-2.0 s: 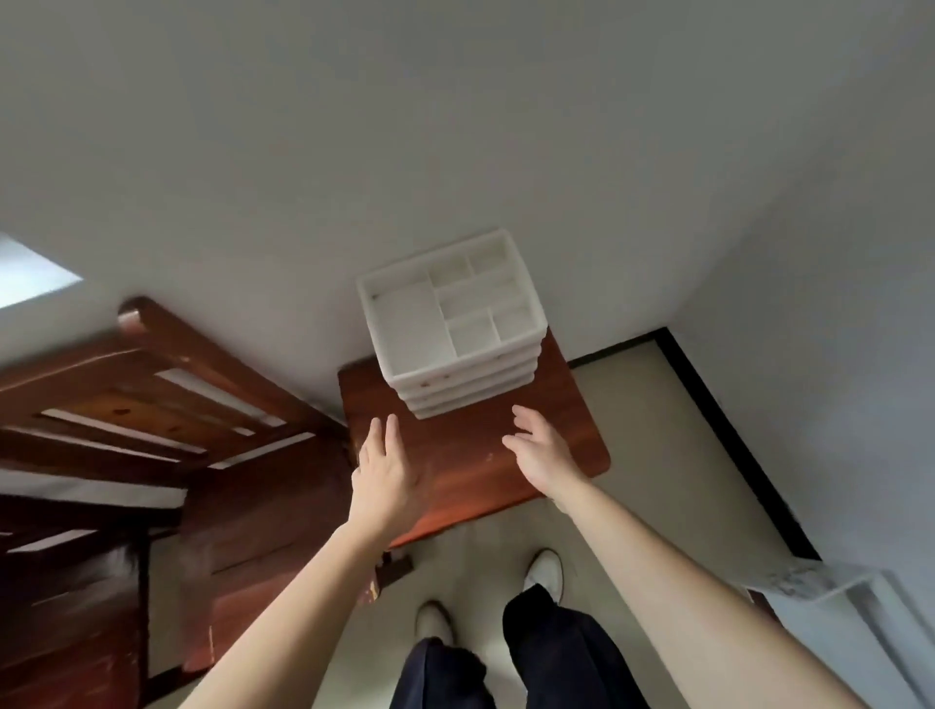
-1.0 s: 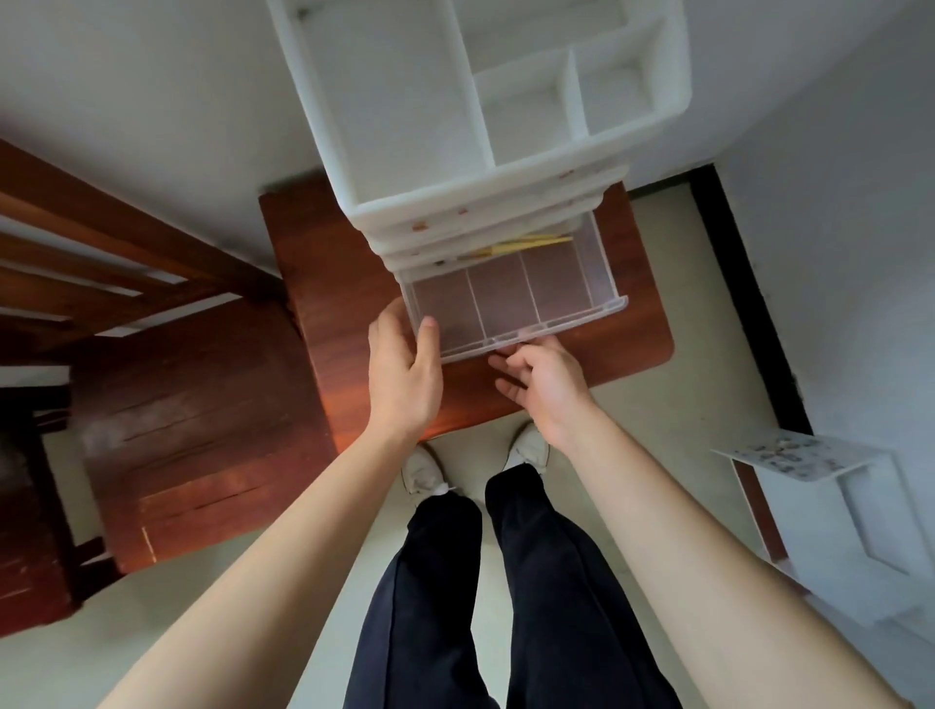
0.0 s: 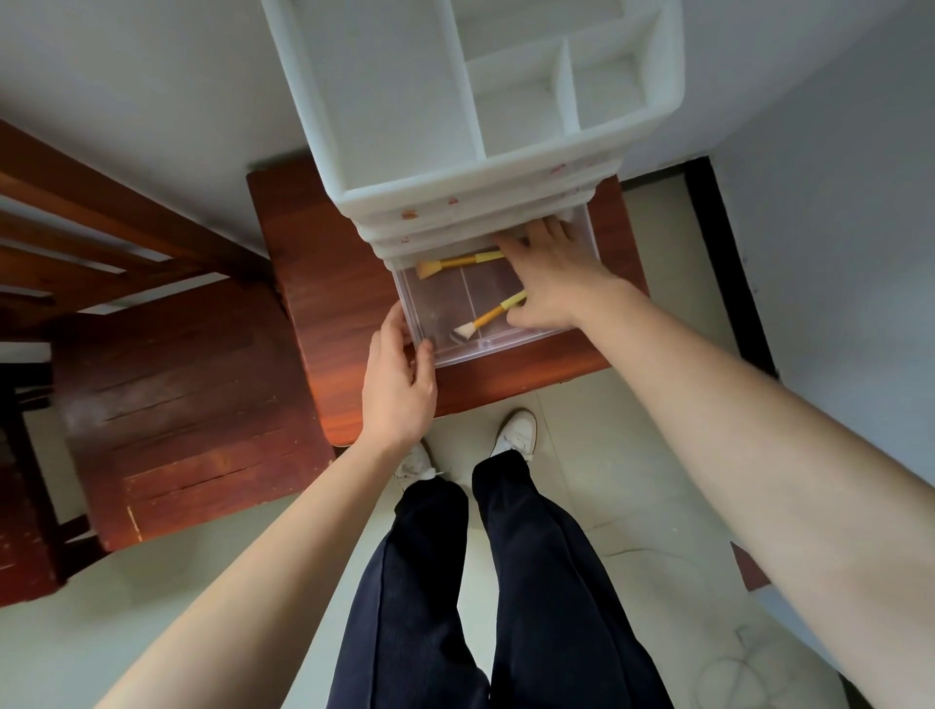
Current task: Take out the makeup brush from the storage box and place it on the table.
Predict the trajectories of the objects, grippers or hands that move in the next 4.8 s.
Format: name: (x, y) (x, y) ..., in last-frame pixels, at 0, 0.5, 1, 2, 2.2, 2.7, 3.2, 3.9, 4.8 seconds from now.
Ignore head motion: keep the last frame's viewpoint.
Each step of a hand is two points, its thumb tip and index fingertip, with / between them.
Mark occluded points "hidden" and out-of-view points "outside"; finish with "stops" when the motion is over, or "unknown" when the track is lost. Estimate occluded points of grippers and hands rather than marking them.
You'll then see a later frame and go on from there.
clear plastic drawer: (500, 292) (501, 294) (503, 296) (477, 246) (477, 246) hidden hidden hidden hidden
bunch of yellow makeup brushes: (494, 278) (485, 300) (554, 313) (601, 264) (652, 206) hidden hidden hidden outside
left hand: (421, 342)/(406, 300) (422, 341)/(407, 300) (423, 341)/(408, 313) (395, 294)/(351, 253) (310, 256)/(232, 183) unknown
right hand: (518, 312)/(492, 227) (512, 302)/(496, 274) (549, 320)/(570, 343) (583, 247)/(557, 262) (630, 186)/(578, 222) unknown

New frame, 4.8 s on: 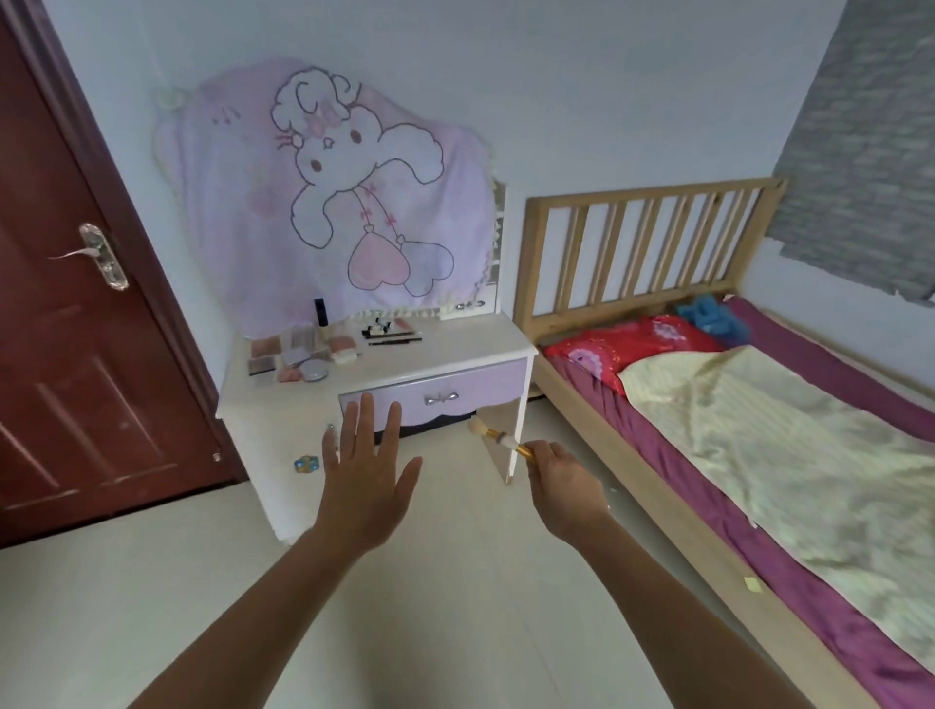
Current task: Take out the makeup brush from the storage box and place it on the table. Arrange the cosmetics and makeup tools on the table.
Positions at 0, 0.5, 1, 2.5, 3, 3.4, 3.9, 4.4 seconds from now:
bunch of yellow makeup brushes: (514, 446) (476, 356) (418, 317) (358, 344) stops
pink lip gloss tube: hidden (402, 323) (402, 323) (402, 323) (402, 324) (411, 291) (420, 276) (421, 278)
pink lip gloss applicator cap: hidden (408, 326) (408, 326) (408, 326) (413, 324) (419, 286) (425, 273) (427, 273)
left hand: (414, 456)/(391, 406) (404, 354)/(391, 333) (376, 315)/(357, 308) (386, 324)/(375, 319) (391, 338)/(384, 328) (405, 284)/(408, 295) (417, 270)/(423, 279) (415, 275)/(421, 282)
right hand: (532, 458)/(529, 452) (486, 353)/(485, 356) (429, 311)/(428, 316) (412, 318)/(415, 318) (413, 322)/(415, 328) (421, 289)/(418, 291) (431, 270)/(431, 278) (430, 268)/(431, 276)

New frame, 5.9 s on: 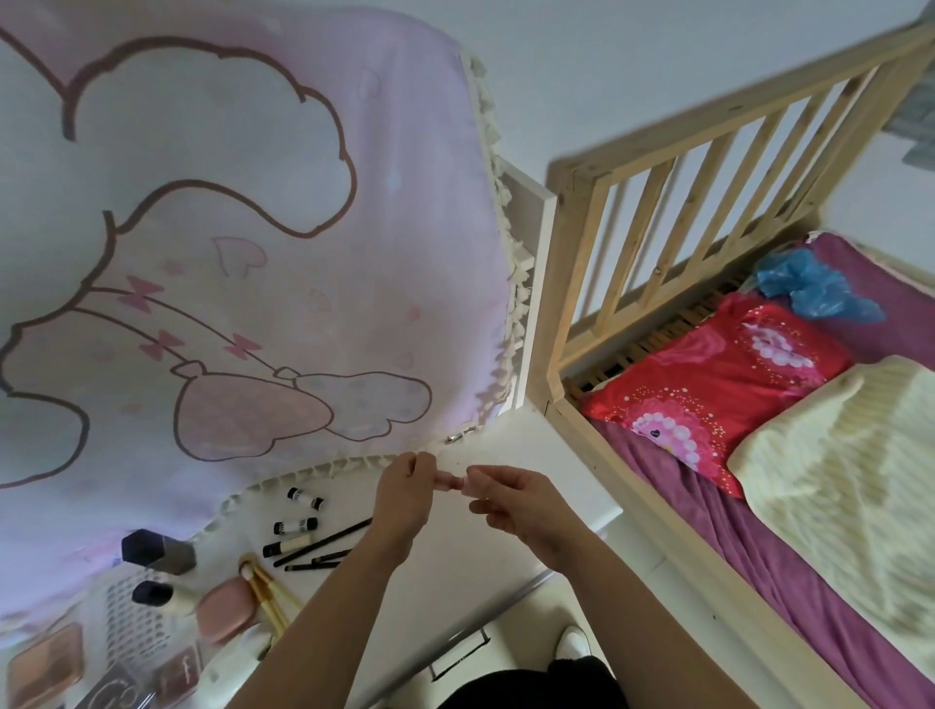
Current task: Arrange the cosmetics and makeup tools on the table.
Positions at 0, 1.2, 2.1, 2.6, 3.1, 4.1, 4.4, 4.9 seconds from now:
pink lip gloss tube: (443, 481) (477, 478) (493, 454) stops
pink lip gloss applicator cap: (469, 485) (531, 459) (522, 443) (512, 437) stops
white lip gloss tube with black base: (304, 525) (304, 525) (304, 525) (304, 525) (304, 525) (331, 484) (377, 465) (407, 463)
black and white applicator cap: (282, 528) (282, 528) (282, 528) (282, 528) (282, 528) hidden hidden (390, 465)
left hand: (423, 459)/(436, 477) (491, 477)/(491, 475) (502, 458)/(499, 451) (486, 488)/(477, 471) (317, 543)/(310, 525) (308, 468)/(316, 493) (349, 447)/(350, 480) (370, 436)/(376, 480)
right hand: (467, 478)/(464, 470) (526, 460)/(528, 463) (514, 441)/(516, 439) (528, 470)/(529, 459) (382, 500)/(384, 487) (342, 472)/(336, 482) (394, 438)/(384, 444) (411, 427)/(411, 473)

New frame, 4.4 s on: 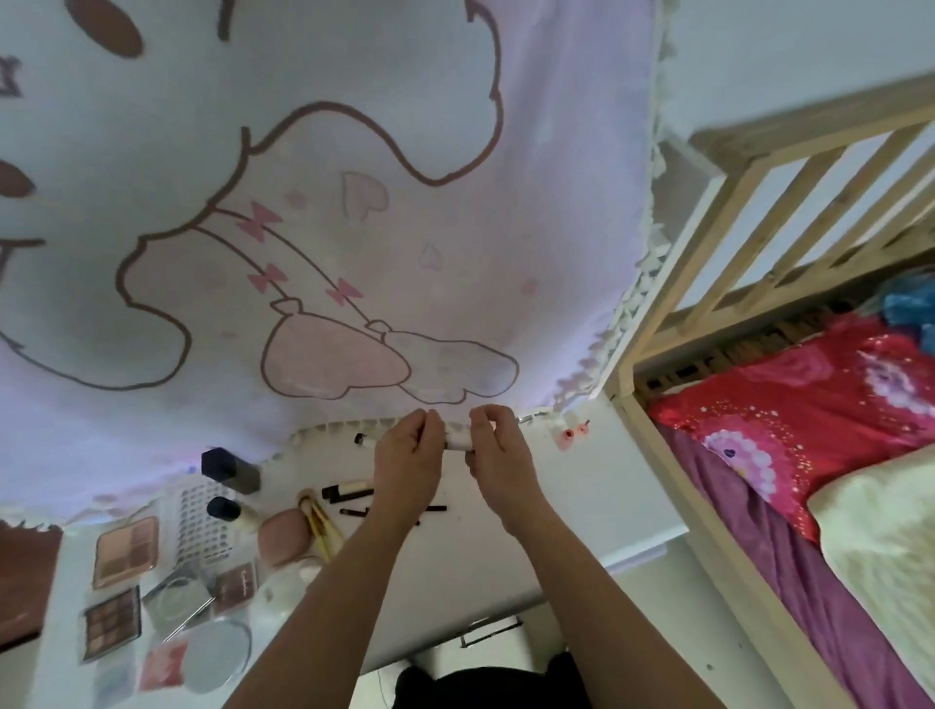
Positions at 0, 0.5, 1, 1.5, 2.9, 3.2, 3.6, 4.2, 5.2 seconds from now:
white lip gloss tube with black base: (457, 439) (494, 444) (496, 430) (494, 434) (620, 448) (608, 455) (595, 446) stops
black and white applicator cap: hidden (471, 440) (463, 425) (464, 425) (570, 468) (570, 465) (572, 459) hidden (574, 458)
left hand: (433, 415)/(431, 449) (458, 408)/(460, 455) (451, 393)/(449, 439) (452, 393)/(449, 439) (580, 473)/(577, 464) (580, 469)/(573, 461) (579, 463)/(571, 453) (467, 472)/(462, 455) (340, 469)/(338, 463)
right hand: (481, 414)/(467, 418) (507, 410)/(496, 456) (485, 429)/(486, 420) (498, 414)/(483, 420) (617, 445)/(618, 448) (601, 463)/(604, 452) (593, 456)/(592, 442) (548, 446)/(547, 437) (385, 461)/(386, 456)

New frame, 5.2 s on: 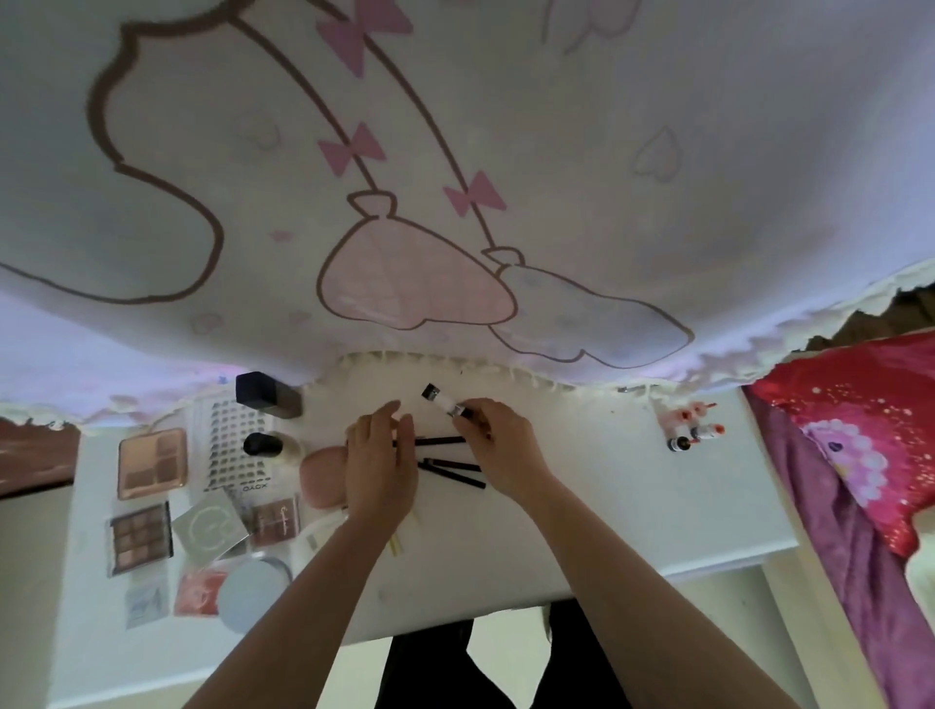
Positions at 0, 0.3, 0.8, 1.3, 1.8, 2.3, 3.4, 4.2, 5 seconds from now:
white lip gloss tube with black base: (441, 399) (489, 410) (611, 443) (656, 451) (672, 444) (671, 434) (695, 482) (698, 462) (698, 462)
black and white applicator cap: (463, 412) (515, 419) (639, 454) (694, 468) (698, 451) (728, 447) (746, 477) (717, 452) (717, 452)
left hand: (404, 420)/(399, 407) (467, 384)/(470, 424) (576, 407)/(569, 456) (629, 403)/(615, 458) (645, 417)/(654, 441) (638, 411)/(647, 435) (701, 491)/(698, 483) (681, 480)/(667, 461) (418, 497)/(410, 472)
right hand: (458, 417)/(457, 408) (513, 428)/(505, 413) (659, 418)/(639, 403) (719, 428)/(672, 434) (717, 441)/(680, 440) (744, 447)/(734, 425) (733, 487)/(743, 477) (714, 478)/(718, 450) (485, 461)/(478, 432)

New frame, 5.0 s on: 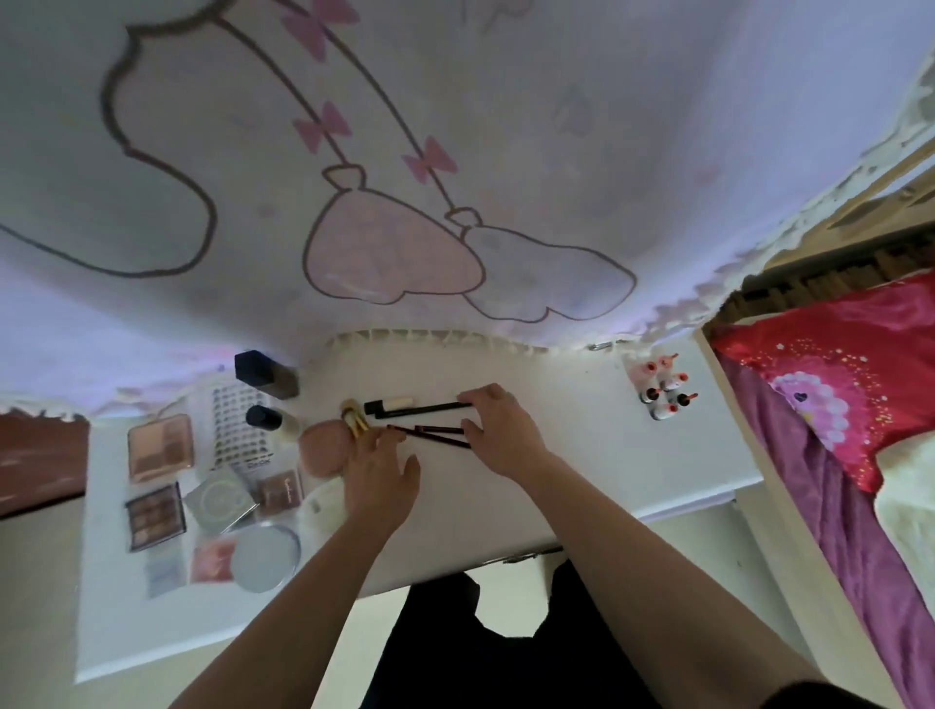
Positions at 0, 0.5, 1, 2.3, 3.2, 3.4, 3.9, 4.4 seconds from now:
cream lip gloss tube: (397, 403) (399, 406) (454, 418) (624, 390) (722, 407) (759, 438) (745, 441) (694, 418)
black applicator cap: (374, 408) (377, 404) (428, 421) (582, 380) (613, 386) (643, 419) (673, 453) (662, 429)
left hand: (409, 459)/(400, 437) (361, 464)/(371, 453) (407, 397)/(421, 418) (570, 346)/(570, 398) (612, 394)/(617, 386) (640, 434)/(643, 422) (682, 461)/(673, 448) (672, 435)/(657, 425)
right hand: (467, 420)/(460, 395) (407, 404)/(412, 395) (473, 406)/(469, 409) (629, 386)/(620, 371) (734, 407)/(699, 404) (767, 440)/(739, 434) (738, 440)/(738, 442) (694, 429)/(696, 415)

